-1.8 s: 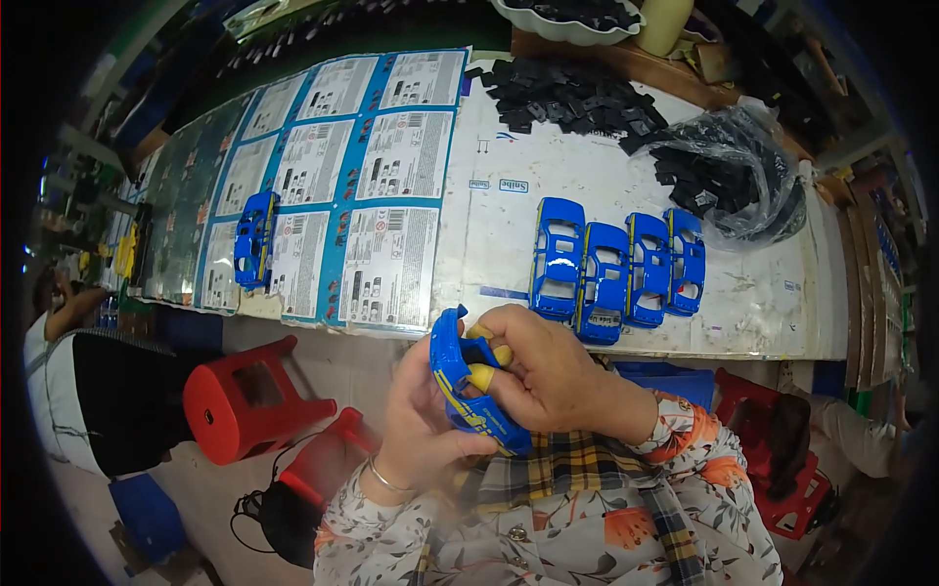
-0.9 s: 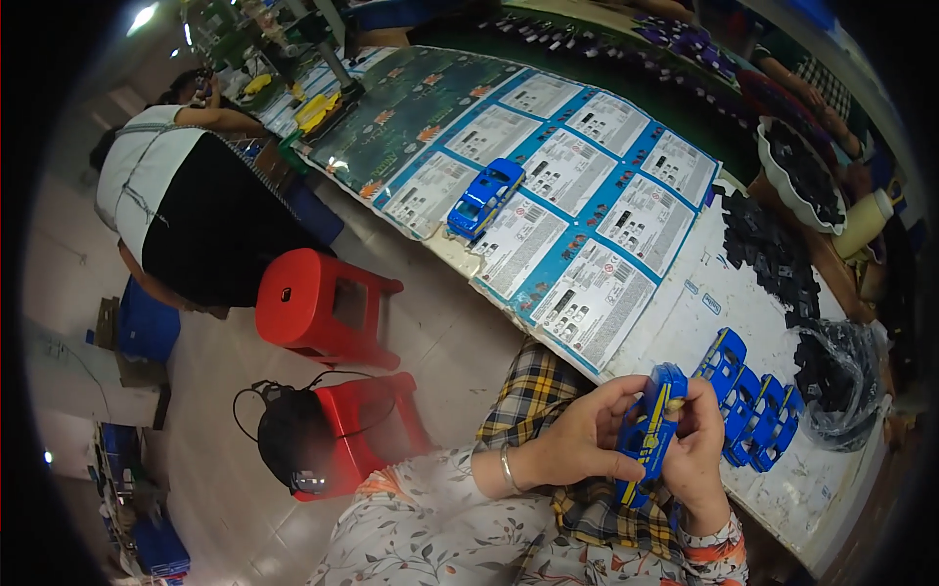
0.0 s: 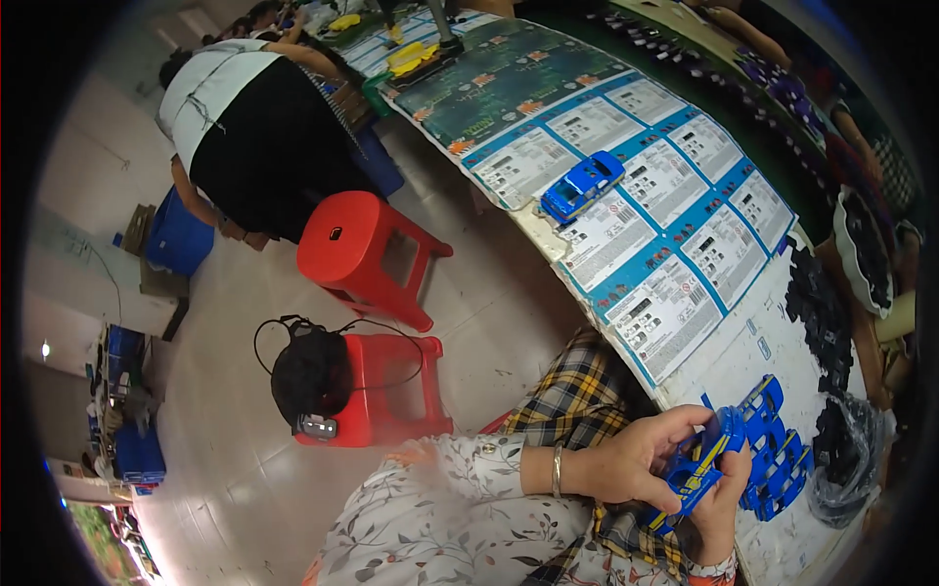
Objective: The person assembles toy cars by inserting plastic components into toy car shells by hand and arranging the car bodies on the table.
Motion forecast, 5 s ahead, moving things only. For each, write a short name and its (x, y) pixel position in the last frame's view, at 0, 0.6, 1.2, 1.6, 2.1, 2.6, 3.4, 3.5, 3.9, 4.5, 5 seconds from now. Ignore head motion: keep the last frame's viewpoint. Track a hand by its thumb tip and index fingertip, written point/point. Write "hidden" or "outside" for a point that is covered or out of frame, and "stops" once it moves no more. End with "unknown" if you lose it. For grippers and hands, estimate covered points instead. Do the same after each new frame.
blue toy car shell: (695, 469) (695, 414) (691, 386) (687, 373) (704, 384) (709, 397) (722, 455) (718, 462) (723, 467) (713, 460) (718, 449)
small black plastic piece: hidden hidden hidden (784, 333) (780, 336) (758, 368) (674, 457) (665, 461) hidden hidden hidden
left hand: (675, 510)/(715, 420) (678, 462)/(702, 372) (656, 421)/(676, 353) (635, 414)/(670, 337) (652, 442)/(686, 345) (654, 459)/(683, 353) (655, 478)/(684, 445) (654, 481)/(685, 449) (655, 485)/(692, 450) (651, 478)/(690, 417) (646, 471)/(700, 400)
right hand: (701, 449)/(705, 430) (750, 428)/(757, 408) (802, 333)/(800, 312) (804, 347)/(802, 327) (787, 344)/(786, 333) (785, 341)/(785, 332) (694, 471)/(696, 451) (685, 475)/(686, 463) (681, 480)/(688, 469) (661, 507)/(665, 486) (661, 485)/(681, 481)

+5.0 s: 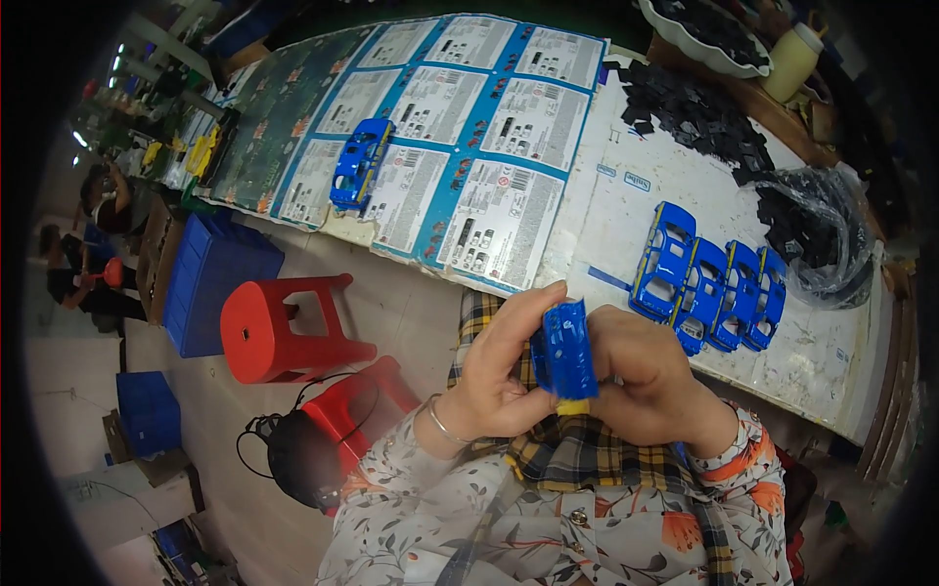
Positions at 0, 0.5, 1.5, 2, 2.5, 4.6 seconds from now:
blue toy car shell: (566, 352) (496, 202) (386, 158) stops
blue toy car shell: (663, 261) (663, 261) (635, 243) (550, 204) (541, 208) (542, 201)
blue toy car shell: (700, 294) (700, 294) (665, 280) (581, 246) stops
blue toy car shell: (734, 296) (734, 296) (705, 284) (631, 249) stops
blue toy car shell: (764, 297) (764, 297) (731, 298) (675, 262) stops
left hand: (555, 393)/(554, 294) (506, 235)/(471, 164) (603, 255)/(598, 199) (538, 220)/(528, 174) (529, 220)/(524, 180) (558, 223)/(545, 184)
right hand: (574, 402)/(586, 391) (616, 325)/(620, 266) (720, 326)/(741, 308) (700, 293)/(696, 270) (781, 276)/(780, 271) (702, 388)/(700, 371)

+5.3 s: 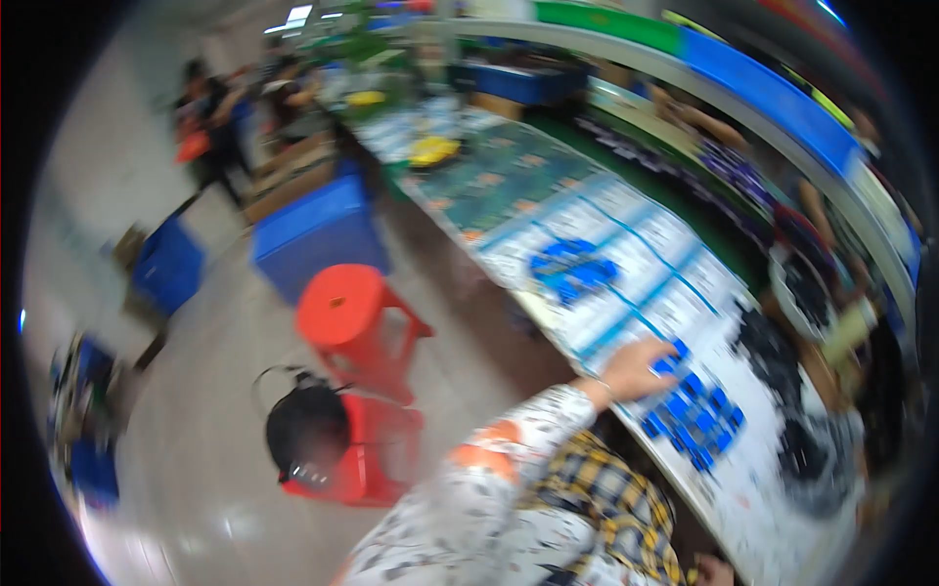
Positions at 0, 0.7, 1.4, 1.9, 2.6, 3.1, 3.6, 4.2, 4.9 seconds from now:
blue toy car shell: (663, 365) (625, 349) (620, 354) (622, 338) (654, 343) (666, 371) (687, 404) (689, 407) (689, 412)
small black plastic piece: hidden hidden hidden hidden hidden (711, 367) (689, 406) hidden hidden
left hand: (670, 382)/(671, 353) (615, 348)/(625, 333) (604, 353)/(619, 335) (609, 323)/(616, 321) (648, 352)/(650, 328) (668, 396)/(678, 341) (682, 420)/(695, 384) (685, 422)/(702, 384) (686, 449)/(702, 380)
right hand: (695, 575)/(698, 561) (778, 418)/(775, 408) (728, 330)/(725, 319) (737, 355)/(732, 346) (716, 344)/(715, 342) (724, 366)/(722, 358) (699, 417)/(705, 408) (690, 442)/(693, 429) (688, 445)/(699, 436)

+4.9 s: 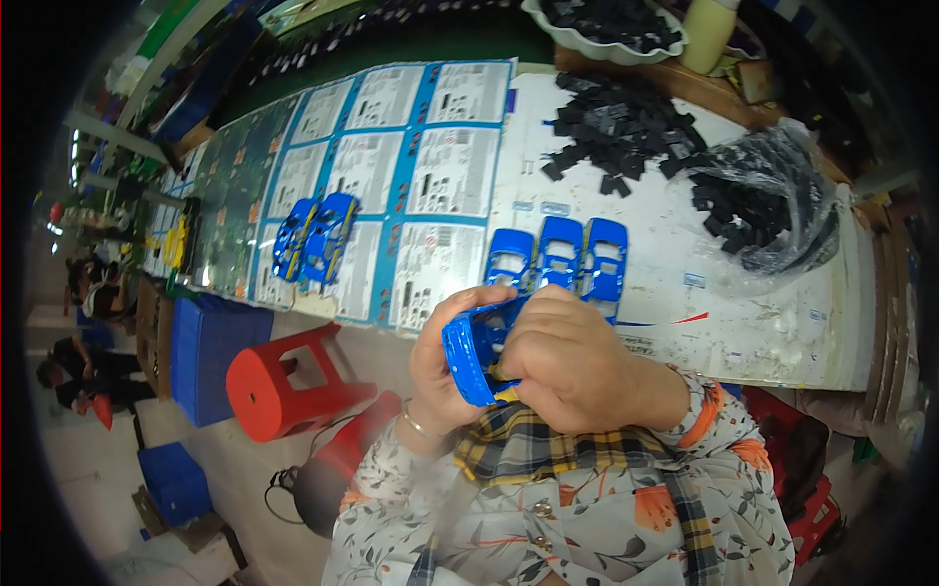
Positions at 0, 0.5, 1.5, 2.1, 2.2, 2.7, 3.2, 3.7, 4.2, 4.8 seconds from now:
blue toy car shell: (481, 349) (528, 327) (522, 329) (532, 349) (522, 354) (514, 341) (519, 331) (517, 332) (512, 347) (504, 351)
small black plastic piece: hidden hidden (722, 246) (570, 327) (561, 336) (530, 308) hidden hidden hidden hidden
left hand: (516, 390)/(470, 295) (534, 380)/(496, 283) (518, 380)/(495, 285) (508, 396)/(530, 289) (499, 394)/(524, 294) (490, 348)/(520, 301) (486, 329)/(524, 299) (486, 332)/(521, 302) (514, 390)/(501, 295) (518, 405)/(499, 298)
right hand: (514, 384)/(513, 377) (600, 312)/(590, 295) (731, 243)/(730, 231) (581, 330)/(584, 312) (568, 339)/(571, 318) (542, 315)/(537, 299) (535, 314)/(522, 308) (531, 306)/(526, 308) (522, 328)/(513, 293) (529, 340)/(516, 317)

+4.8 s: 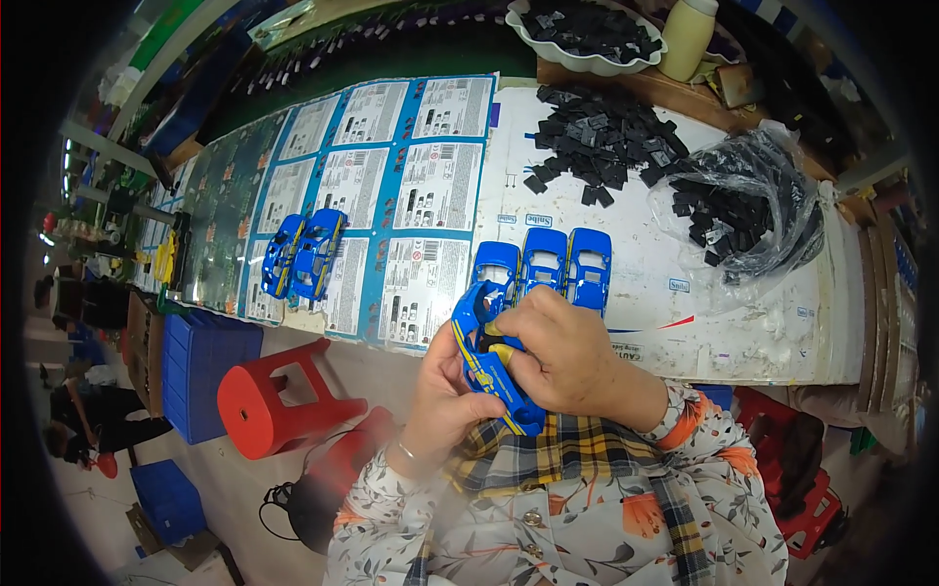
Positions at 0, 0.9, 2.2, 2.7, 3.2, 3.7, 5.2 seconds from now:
blue toy car shell: (317, 255) (317, 255) (317, 255) (317, 255) (254, 247) stops
blue toy car shell: (282, 255) (282, 255) (282, 255) (282, 255) (234, 246) stops
blue toy car shell: (493, 359) (502, 361) (394, 281) (324, 260) (276, 259) (268, 258) (268, 258)
blue toy car shell: (494, 272) (494, 272) (494, 272) (494, 272) (494, 272) (494, 272) (465, 410)
small black plastic piece: hidden hidden hidden hidden (604, 197) (613, 197) (489, 386)
left hand: (508, 413)/(487, 308) (496, 389)/(497, 312) (415, 285)/(385, 246) (341, 268)/(311, 243) (283, 260)/(262, 242) (374, 269)/(361, 240) (487, 419)/(459, 379)
right hand: (518, 348)/(505, 326) (518, 336)/(507, 336) (557, 301)/(559, 268) (626, 271)/(623, 253) (640, 241)/(636, 225) (622, 205)/(625, 197) (529, 378)/(513, 377)

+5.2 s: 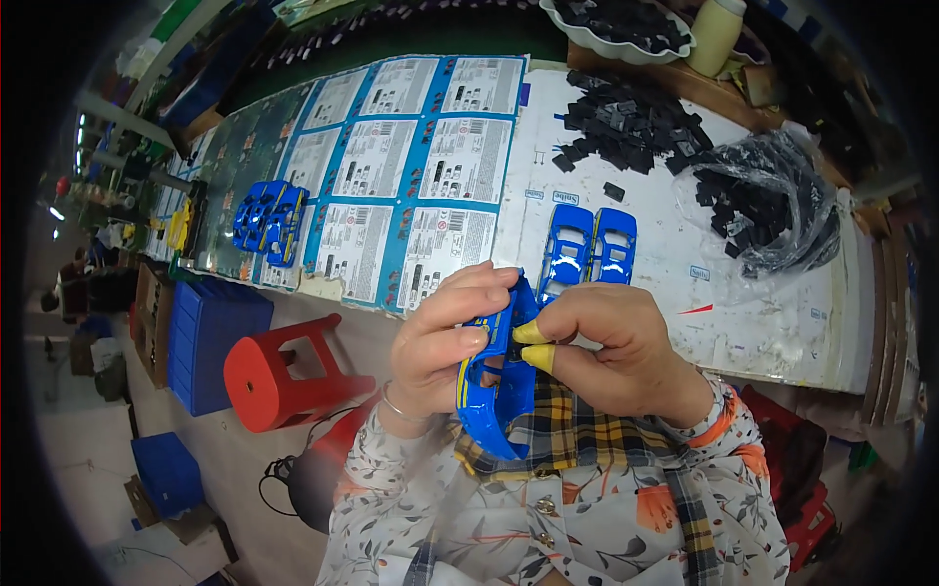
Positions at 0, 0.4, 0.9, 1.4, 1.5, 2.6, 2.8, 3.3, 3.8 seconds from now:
blue toy car shell: (496, 366) (501, 360) (502, 358) (495, 348) (503, 349) (515, 309) (517, 312) stops
small black plastic piece: hidden hidden hidden hidden hidden (727, 243) (736, 266) (736, 278) (723, 252)
left hand: (510, 385)/(488, 337) (514, 383)/(492, 339) (519, 380)/(498, 332) (516, 357)/(497, 283) (508, 366)/(506, 290) (521, 345)/(506, 274) (522, 346)/(509, 278) (526, 350)/(513, 284) (528, 343)/(514, 276)
right hand: (555, 345)/(540, 342) (547, 360)/(538, 360) (538, 384)/(533, 382) (538, 388)/(528, 374) (538, 387)/(534, 375) (731, 252)/(727, 235) (746, 277)/(745, 259) (745, 283)/(742, 265) (724, 256)/(716, 232)

